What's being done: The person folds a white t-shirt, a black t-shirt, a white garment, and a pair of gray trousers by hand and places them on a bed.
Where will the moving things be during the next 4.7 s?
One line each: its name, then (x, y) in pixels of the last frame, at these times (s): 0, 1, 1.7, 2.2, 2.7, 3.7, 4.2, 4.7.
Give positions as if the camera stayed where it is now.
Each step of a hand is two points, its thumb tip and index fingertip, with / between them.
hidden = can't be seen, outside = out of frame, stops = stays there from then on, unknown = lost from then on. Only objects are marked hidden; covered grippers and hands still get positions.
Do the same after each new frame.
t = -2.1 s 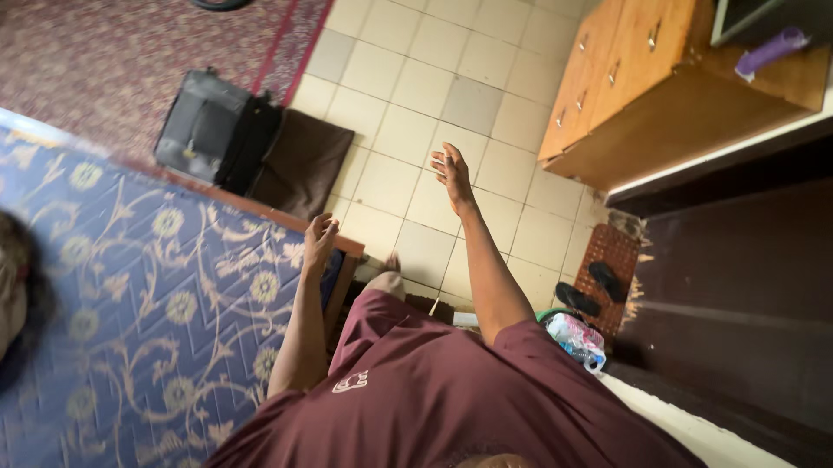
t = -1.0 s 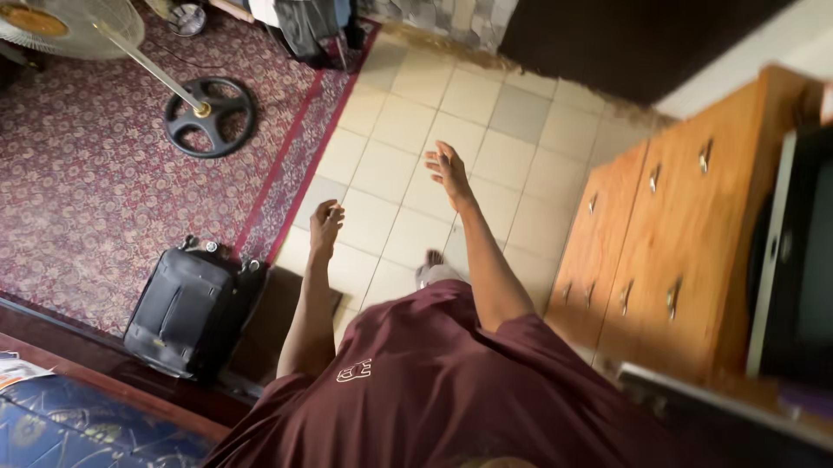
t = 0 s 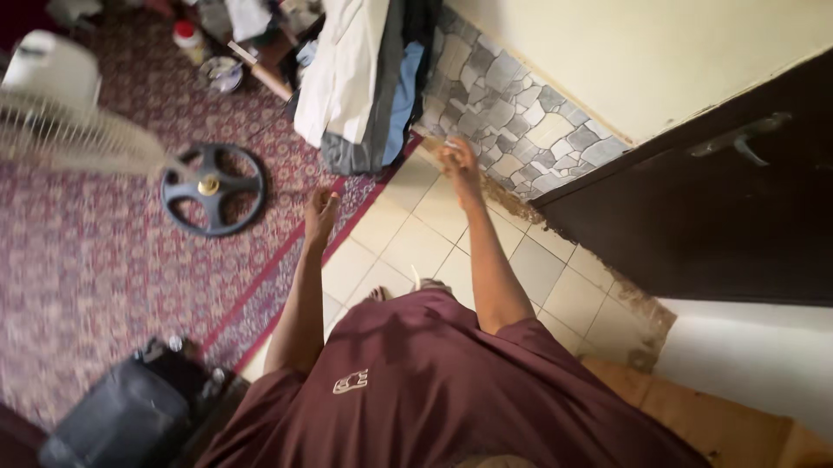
white t-shirt with pink trim: hidden outside outside outside outside (290, 19) (296, 31) (291, 31)
left hand: (336, 193)/(335, 191) outside outside outside unknown
right hand: (442, 152)/(447, 141) outside outside outside outside outside (324, 5)/outside (371, 43)/(365, 33)

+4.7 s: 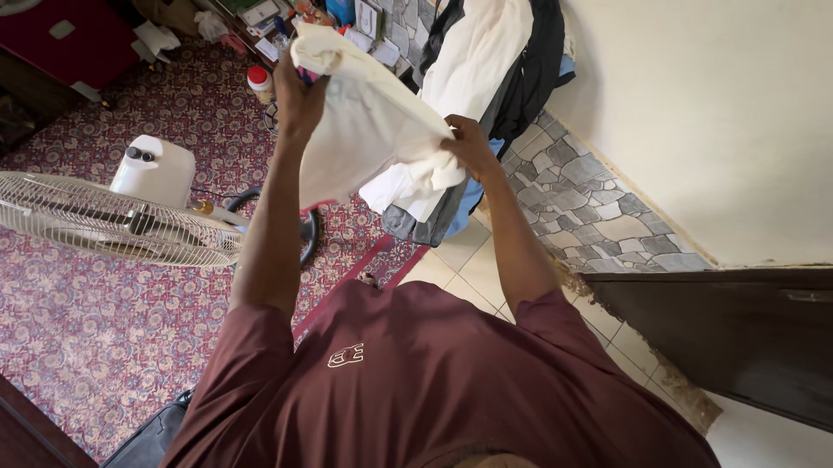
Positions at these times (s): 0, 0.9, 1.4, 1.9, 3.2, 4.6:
white t-shirt with pink trim: (364, 124) (405, 283) (393, 274) (389, 213) (377, 164) (373, 178)
left hand: (328, 73)/(312, 43) (308, 317)/(334, 316) (351, 301)/(377, 294) (356, 173)/(334, 137) (371, 155)/(379, 152) (334, 181)/(349, 166)
right hand: (442, 144)/(438, 133) (541, 263)/(522, 260) (402, 250)/(396, 226) (441, 194)/(398, 194) (398, 204)/(392, 121) (409, 170)/(393, 169)

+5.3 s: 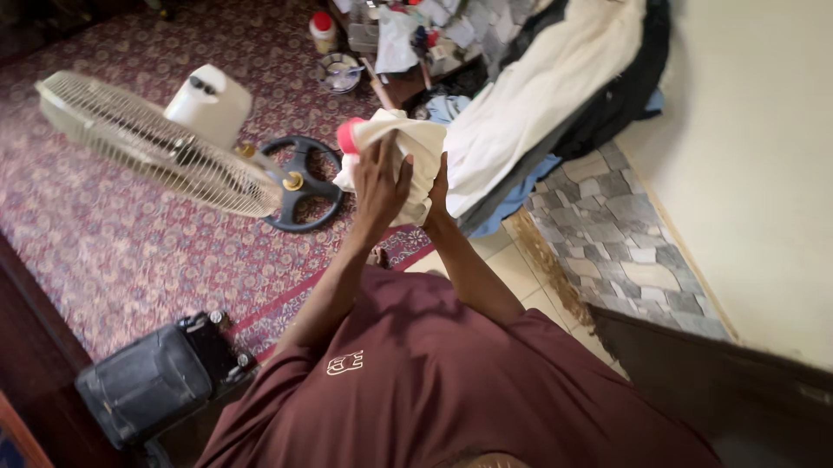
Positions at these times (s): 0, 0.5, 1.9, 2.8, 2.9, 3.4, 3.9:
white t-shirt with pink trim: (406, 162) (303, 208) outside outside outside outside outside
left hand: (412, 158)/(395, 130) (271, 206)/(236, 188) outside outside outside outside outside
right hand: (444, 154)/(412, 142) (346, 178)/(314, 183) outside outside outside outside outside

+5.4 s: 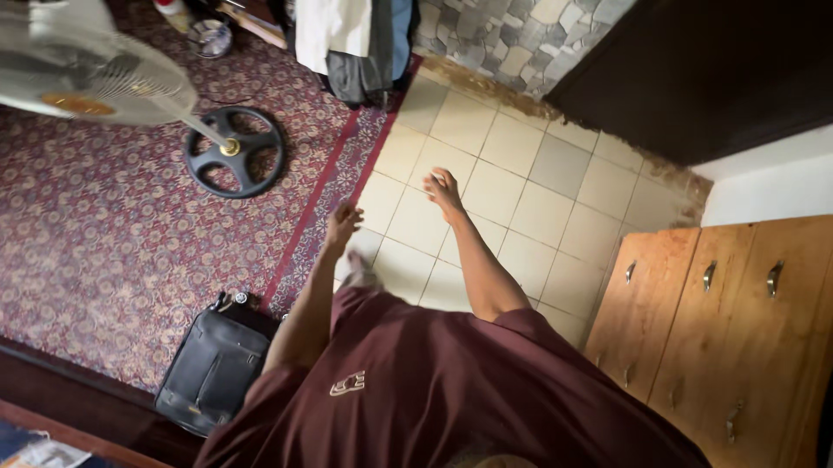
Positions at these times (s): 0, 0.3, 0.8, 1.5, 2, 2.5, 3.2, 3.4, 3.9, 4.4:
left hand: (358, 208)/(358, 201) (358, 146)/(360, 151) (358, 48)/(353, 43) outside outside outside outside outside outside outside
right hand: (426, 174)/(429, 169) (437, 136)/(439, 132) (430, 6)/(431, 2) outside outside outside outside outside outside outside

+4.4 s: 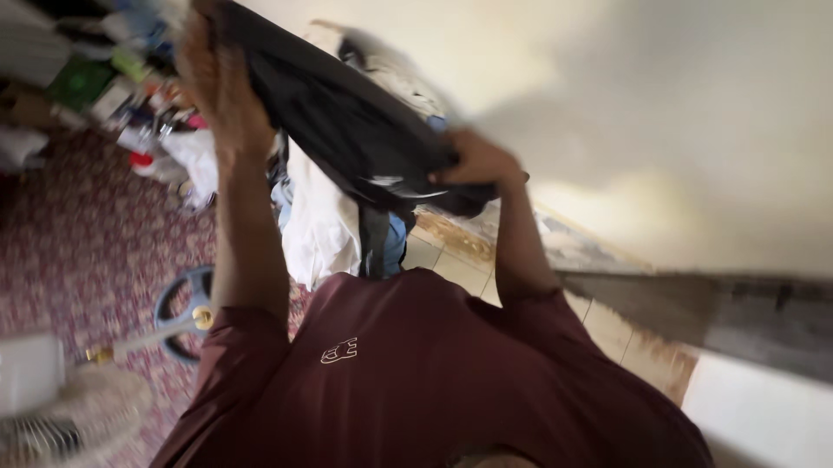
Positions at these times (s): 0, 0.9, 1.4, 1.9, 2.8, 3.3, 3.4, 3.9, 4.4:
black t-shirt with white print: (351, 130) (252, 158) (242, 169) (265, 207) (239, 199) (285, 229) (283, 235) (268, 232) (262, 222)
left hand: (225, 38)/(220, 19) outside outside outside (216, 241)/(206, 226) (228, 256)/(212, 243) (214, 264)/(191, 257) (161, 262)/(133, 266) (211, 262)/(182, 251)
right hand: (439, 174)/(436, 134) (414, 20)/outside (349, 30)/(361, 43) (366, 87)/(370, 78) (190, 199)/(167, 179) (241, 216)/(199, 221) (242, 207)/(202, 206) (268, 179)/(253, 179) (261, 214)/(239, 203)

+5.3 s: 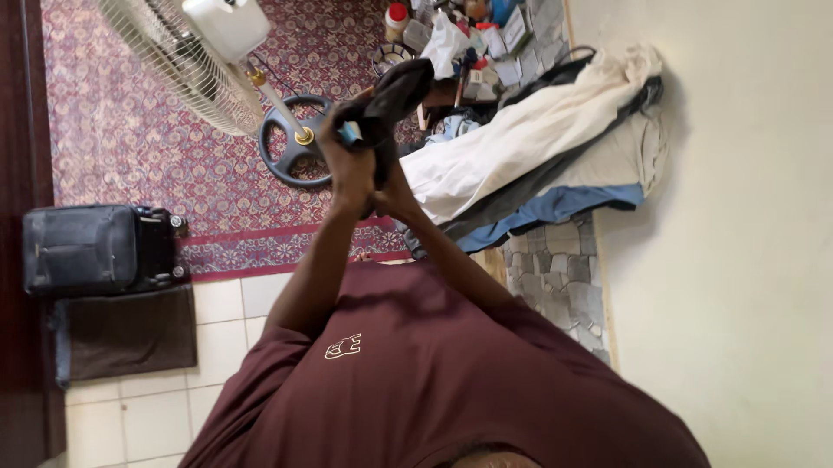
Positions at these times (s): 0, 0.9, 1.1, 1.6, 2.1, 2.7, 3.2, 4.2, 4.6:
black t-shirt with white print: (384, 117) (369, 154) (365, 181) (329, 186) (236, 301) (142, 401) outside outside outside
left hand: (377, 121)/(373, 97) (359, 175)/(352, 146) (362, 173)/(353, 150) (328, 188)/(313, 163) (238, 316)/(203, 287) (132, 427)/(97, 412) outside outside outside
right hand: (364, 184)/(386, 132) (402, 116)/(389, 116) (408, 153)/(406, 159) (347, 194)/(333, 162) (229, 263)/(217, 258) (127, 386)/(129, 347) outside outside outside

